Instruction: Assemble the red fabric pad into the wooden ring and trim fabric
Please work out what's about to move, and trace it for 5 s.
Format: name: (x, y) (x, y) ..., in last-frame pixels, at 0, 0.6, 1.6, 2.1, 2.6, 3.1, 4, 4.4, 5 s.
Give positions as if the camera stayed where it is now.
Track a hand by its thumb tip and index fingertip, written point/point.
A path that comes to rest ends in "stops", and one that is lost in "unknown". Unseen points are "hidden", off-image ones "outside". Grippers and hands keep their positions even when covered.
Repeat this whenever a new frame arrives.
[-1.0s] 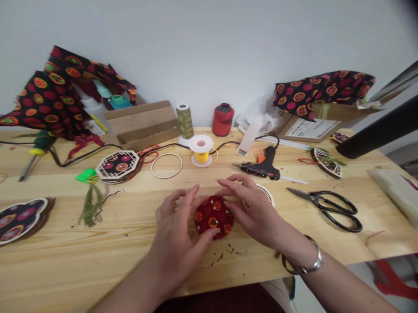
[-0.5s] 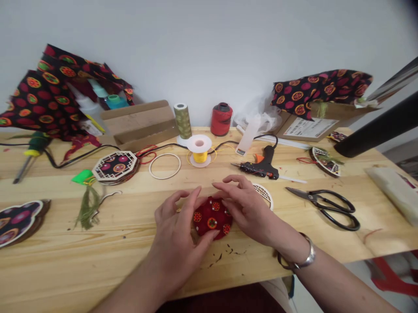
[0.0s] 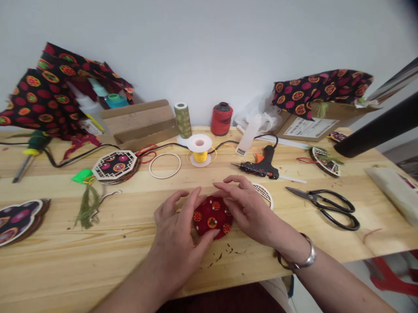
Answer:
left hand: (208, 222)/(201, 188) (196, 216)/(200, 190) (195, 218)/(194, 188) (203, 229)/(209, 197) (169, 195)/(165, 226) (189, 212)/(191, 199) (189, 211)/(191, 197) (191, 213)/(195, 199) (188, 212)/(195, 193)
right hand: (230, 199)/(214, 183) (237, 199)/(218, 188) (221, 207)/(215, 198) (230, 204)/(227, 212) unknown

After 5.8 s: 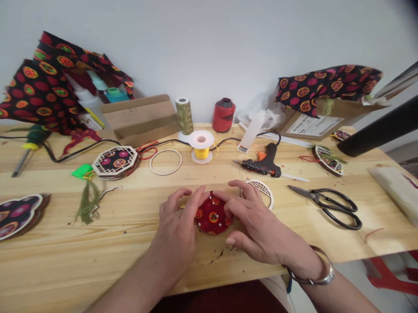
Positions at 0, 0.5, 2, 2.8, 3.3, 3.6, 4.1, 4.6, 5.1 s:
left hand: (186, 217)/(207, 185) (179, 216)/(199, 186) (188, 229)/(211, 207) (182, 220)/(201, 200) (187, 220)/(209, 201) (194, 229)/(215, 210) (214, 243)/(232, 224) (211, 241)/(230, 217) (203, 239)/(224, 221)
right hand: (220, 246)/(227, 224) (232, 225)/(237, 220) (241, 233)/(241, 244) (248, 215)/(252, 234) (242, 222)/(250, 241) (243, 203)/(240, 208) (232, 210)/(230, 214) (239, 206)/(239, 216) (257, 249)/(265, 254)

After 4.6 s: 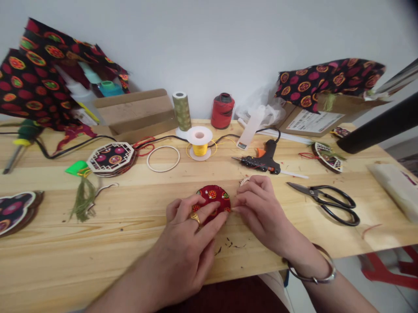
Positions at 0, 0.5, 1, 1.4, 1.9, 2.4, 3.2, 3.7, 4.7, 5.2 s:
left hand: (209, 238)/(229, 214) (201, 236)/(222, 218) (184, 219)/(196, 209) (199, 241)/(219, 243) (198, 237)/(217, 242) (199, 236)/(216, 242) (179, 220)/(197, 222) (177, 219)/(195, 217) (191, 211)/(200, 182) (191, 211)/(201, 182)
right hand: (238, 203)/(237, 213) (255, 246)/(263, 251) (249, 217)/(241, 232) (251, 222)/(245, 239) (251, 225)/(244, 243) (250, 230)/(242, 249) (248, 216)/(241, 231) (252, 215)/(245, 229) (218, 254)/(217, 185) (218, 250)/(217, 185)

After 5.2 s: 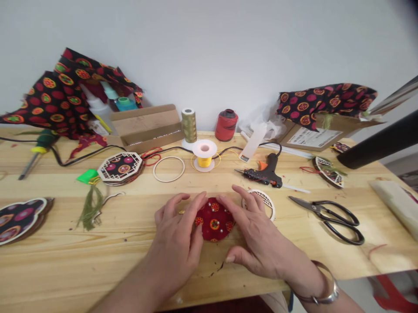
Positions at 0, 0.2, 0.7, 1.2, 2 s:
right hand: (222, 265)/(221, 197) (229, 258)/(228, 192) (223, 260)/(220, 199) (229, 262)/(223, 203) (227, 262)/(221, 205)

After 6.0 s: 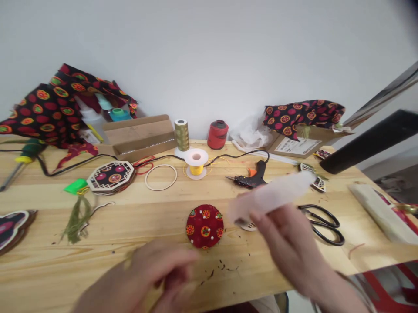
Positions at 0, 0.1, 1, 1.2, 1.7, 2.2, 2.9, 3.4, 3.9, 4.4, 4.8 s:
translucent white glue bottle: (269, 197) (237, 243) (205, 262) (212, 260) (243, 224) (232, 199) (226, 197) (237, 198) (244, 204) (253, 220) (251, 214)
right hand: (251, 213)/(246, 205) (231, 261)/(223, 239) (210, 299)/(198, 297) (223, 299)/(212, 295) (240, 230)/(243, 213) (230, 204)/(235, 206) (223, 201)/(229, 203) (233, 201)/(239, 202) (241, 208)/(247, 210) (249, 223)/(252, 220) (248, 216)/(252, 215)

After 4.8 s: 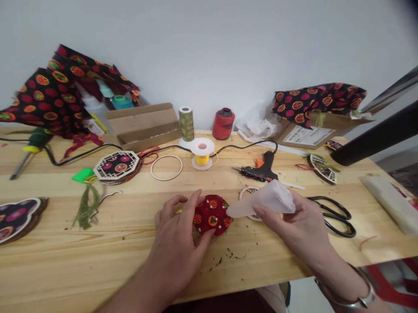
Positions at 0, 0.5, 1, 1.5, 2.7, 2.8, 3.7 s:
translucent white glue bottle: (263, 202) (263, 213) (271, 199) (263, 193) (263, 211) (265, 209) (266, 208)
right hand: (257, 205)/(261, 204) (256, 219)/(262, 217) (262, 205)/(269, 203) (256, 198)/(262, 196) (257, 216)/(261, 213) (257, 215)/(261, 211) (258, 214)/(261, 207)

